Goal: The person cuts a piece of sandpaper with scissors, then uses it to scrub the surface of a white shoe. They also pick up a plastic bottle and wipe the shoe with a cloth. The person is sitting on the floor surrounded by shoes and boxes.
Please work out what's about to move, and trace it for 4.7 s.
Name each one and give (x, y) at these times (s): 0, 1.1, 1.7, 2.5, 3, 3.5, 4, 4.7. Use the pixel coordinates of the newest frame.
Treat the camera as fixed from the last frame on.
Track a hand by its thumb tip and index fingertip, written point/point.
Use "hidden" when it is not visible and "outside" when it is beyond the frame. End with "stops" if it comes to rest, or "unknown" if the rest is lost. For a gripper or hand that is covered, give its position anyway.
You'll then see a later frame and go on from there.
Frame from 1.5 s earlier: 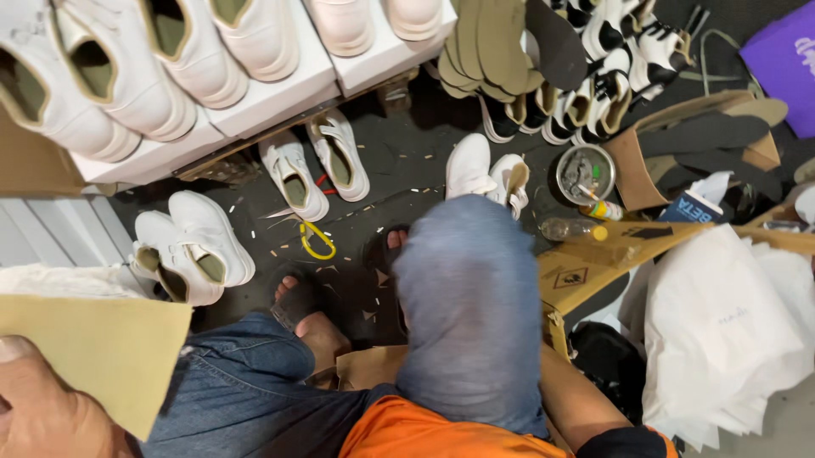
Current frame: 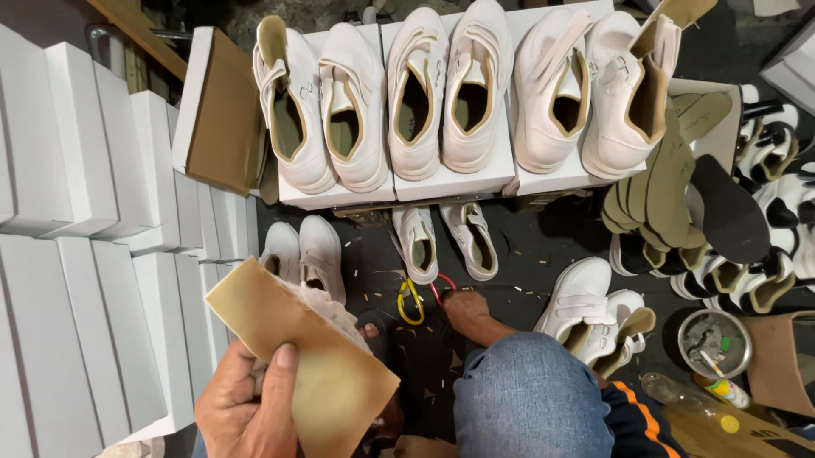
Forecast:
tan sandpaper-like sheet with white backing: (312, 356) (299, 327) (261, 354) (325, 368) (350, 362) (398, 384) (417, 387) (438, 411)
scissors with red and yellow handles: (418, 290) (440, 302) (610, 269) outside outside outside outside (490, 440)
left hand: (288, 354)/(297, 346) (280, 343)/(241, 296) (282, 377)/(247, 325) (337, 410)/(306, 333) (363, 406)/(332, 333) (406, 429)/(387, 357) (426, 434)/(405, 364) (442, 448)/(439, 385)
right hand: (454, 309)/(452, 304) (440, 330)/(445, 302) (600, 322)/(581, 299) outside outside outside outside outside/(465, 445)

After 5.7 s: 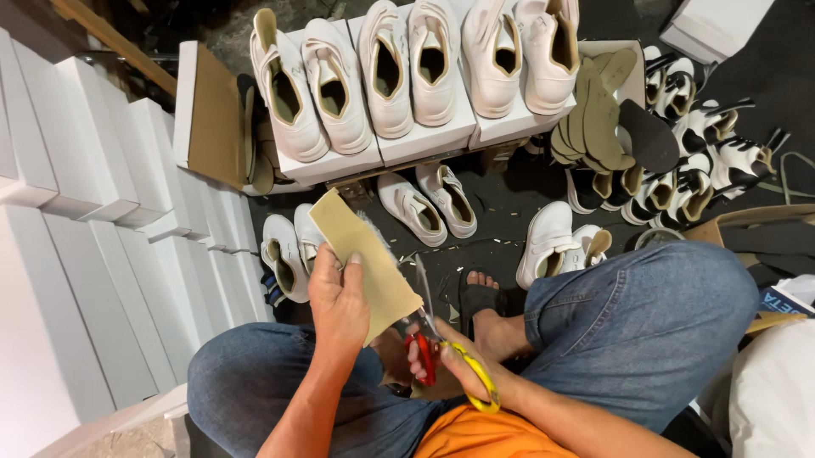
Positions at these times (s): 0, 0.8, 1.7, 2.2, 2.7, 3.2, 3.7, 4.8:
tan sandpaper-like sheet with white backing: (365, 265) (376, 261) (358, 260) (363, 258) (392, 275) (431, 298) (419, 287) (471, 287)
scissors with red and yellow handles: (433, 337) (451, 335) (452, 347) (456, 343) (460, 336) (468, 308) (436, 350) (442, 331)
left hand: (355, 263)/(362, 244) (367, 263)/(369, 249) (352, 261)/(355, 258) (356, 259)/(356, 238) (389, 278)/(377, 241) (424, 296)/(419, 256) (409, 281)/(412, 272) (440, 303)/(451, 296)
right hand: (445, 351)/(411, 338) (470, 364)/(421, 346) (474, 377)/(424, 356) (470, 366)/(432, 358) (476, 354)/(436, 353) (464, 310)/(460, 329) (425, 335)/(431, 317) (477, 302)/(476, 300)

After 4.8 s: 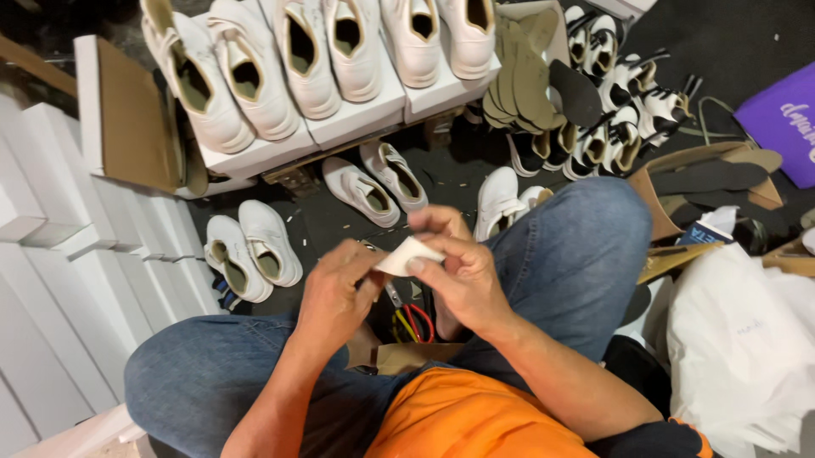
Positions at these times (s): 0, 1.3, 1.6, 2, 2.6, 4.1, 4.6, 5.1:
tan sandpaper-like sheet with white backing: (407, 257) (608, 216) (627, 207) (657, 192) (490, 231) (437, 240) stops
clear plastic bottle with yellow cap: hidden hidden (589, 244) (622, 208) (423, 232) (385, 240) (386, 242) (383, 247)
left hand: (381, 278)/(390, 269) (349, 279)/(351, 248) (357, 282)/(360, 247) (388, 264)/(386, 229) (396, 261)/(377, 223) (340, 265)/(348, 240) (330, 268)/(343, 250) (365, 294)/(342, 255)
right hand: (411, 270)/(411, 268) (612, 245)/(616, 220) (612, 258)/(619, 247) (646, 207)/(659, 209) (504, 211)/(476, 205) (432, 233)/(424, 223) stops

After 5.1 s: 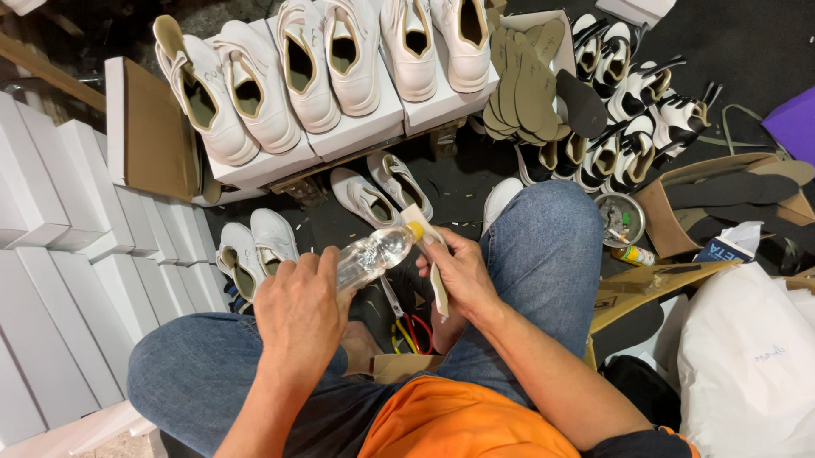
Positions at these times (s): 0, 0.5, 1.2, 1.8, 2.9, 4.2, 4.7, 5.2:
tan sandpaper-like sheet with white backing: (430, 252) (427, 274) (754, 231) hidden hidden (456, 332) (360, 335) (344, 318)
clear plastic bottle with yellow cap: (373, 256) (382, 271) (694, 233) (608, 258) (582, 275) stops
white velcro-strap shoe: (546, 237) (546, 237) (546, 237) (546, 237) (557, 224) (380, 354) (389, 359) (398, 372)
left hand: (353, 302)/(330, 263) (385, 301)/(347, 270) (368, 299)/(336, 252) (370, 301)/(339, 256) (372, 301)/(353, 260) (312, 335)/(412, 343) (328, 347)/(384, 315) (340, 351)/(395, 330)
right hand: (424, 245)/(414, 238) (414, 238)/(420, 222) (725, 231)/(745, 228) (618, 259)/(619, 240) (552, 258)/(550, 272) (457, 295)/(450, 297) (370, 358)/(357, 341) (359, 344)/(346, 326)

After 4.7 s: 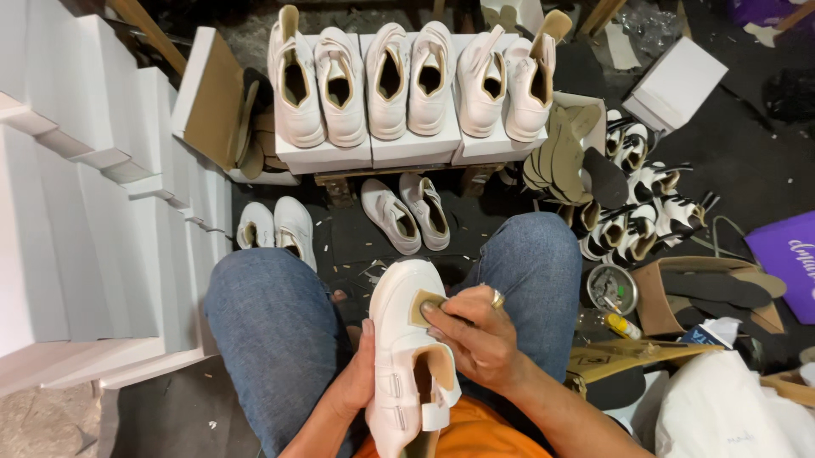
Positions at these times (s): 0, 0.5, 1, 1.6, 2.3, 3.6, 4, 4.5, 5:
tan sandpaper-like sheet with white backing: (430, 308) (422, 288) (441, 286) (439, 286) (437, 288) (423, 304) (430, 305) (427, 283) (434, 299)
white velcro-strap shoe: (410, 356) (418, 370) (418, 370) (418, 372) (413, 371) (374, 376) (374, 371) (385, 374) (386, 375)
left hand: (367, 326)/(417, 312) (380, 332)/(425, 328) (380, 335)/(422, 333) (385, 334)/(422, 330) (380, 335)/(423, 331) (335, 295)/(387, 283) (341, 281)/(386, 295) (357, 288)/(401, 290) (361, 293)/(401, 276)
right hand: (434, 331)/(428, 311) (430, 314)/(423, 295) (445, 311)/(447, 293) (442, 309)/(440, 295) (445, 311)/(441, 295) (407, 347)/(400, 335) (417, 346)/(395, 346) (416, 312)/(398, 307) (423, 329)/(416, 322)

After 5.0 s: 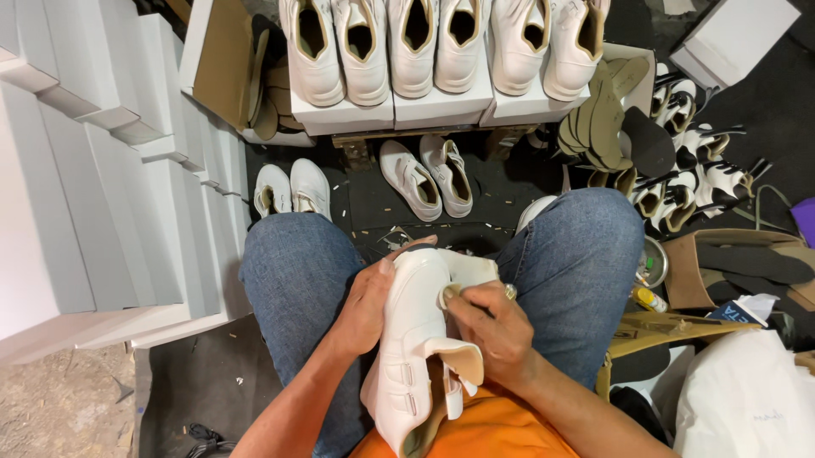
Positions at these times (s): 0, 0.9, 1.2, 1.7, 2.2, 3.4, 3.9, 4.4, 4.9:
tan sandpaper-like sheet with white backing: (469, 275) (447, 273) (438, 285) (441, 304) (451, 314) (481, 300) (477, 309) (475, 293) (458, 259)
left hand: (392, 268)/(432, 248) (412, 262)/(446, 240) (411, 261)/(445, 240) (410, 264)/(450, 246) (411, 266)/(452, 249) (419, 266)/(463, 251) (418, 268)/(460, 250) (418, 259)/(459, 249) (414, 270)/(458, 256)
right hand: (455, 305)/(450, 299) (449, 300)/(435, 300) (443, 306)/(431, 304) (448, 316)/(438, 319) (457, 326)/(448, 327) (470, 351)/(443, 343) (469, 348)/(446, 341) (469, 329)/(447, 322) (463, 284)/(450, 278)

